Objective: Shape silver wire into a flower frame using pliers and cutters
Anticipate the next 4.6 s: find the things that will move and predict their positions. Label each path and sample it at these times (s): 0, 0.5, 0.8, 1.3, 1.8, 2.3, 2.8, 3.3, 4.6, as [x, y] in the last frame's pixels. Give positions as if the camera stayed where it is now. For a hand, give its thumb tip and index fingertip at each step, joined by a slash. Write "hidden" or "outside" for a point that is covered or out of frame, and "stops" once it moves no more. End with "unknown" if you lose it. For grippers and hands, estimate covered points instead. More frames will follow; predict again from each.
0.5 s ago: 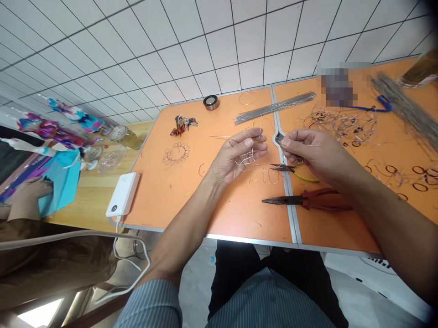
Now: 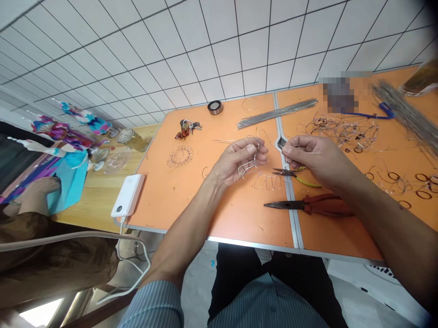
bent silver wire frame: [249, 161] [249, 163] [253, 156] [254, 162] [257, 159] [260, 160] [261, 165] [258, 161] [264, 162]
left hand: [259, 144]/[261, 144] [260, 143]/[258, 146] [260, 138]/[260, 141] [267, 149]/[260, 152] [266, 150]/[260, 153] [269, 153]/[264, 155] [274, 152]/[266, 159] [270, 148]/[261, 155] [274, 148]/[267, 154]
right hand: [273, 148]/[285, 156] [273, 148]/[285, 156] [276, 148]/[287, 153] [274, 154]/[281, 158] [278, 148]/[283, 153] [276, 143]/[282, 152] [271, 150]/[278, 157] [276, 155]/[280, 158] [275, 157]/[279, 159]

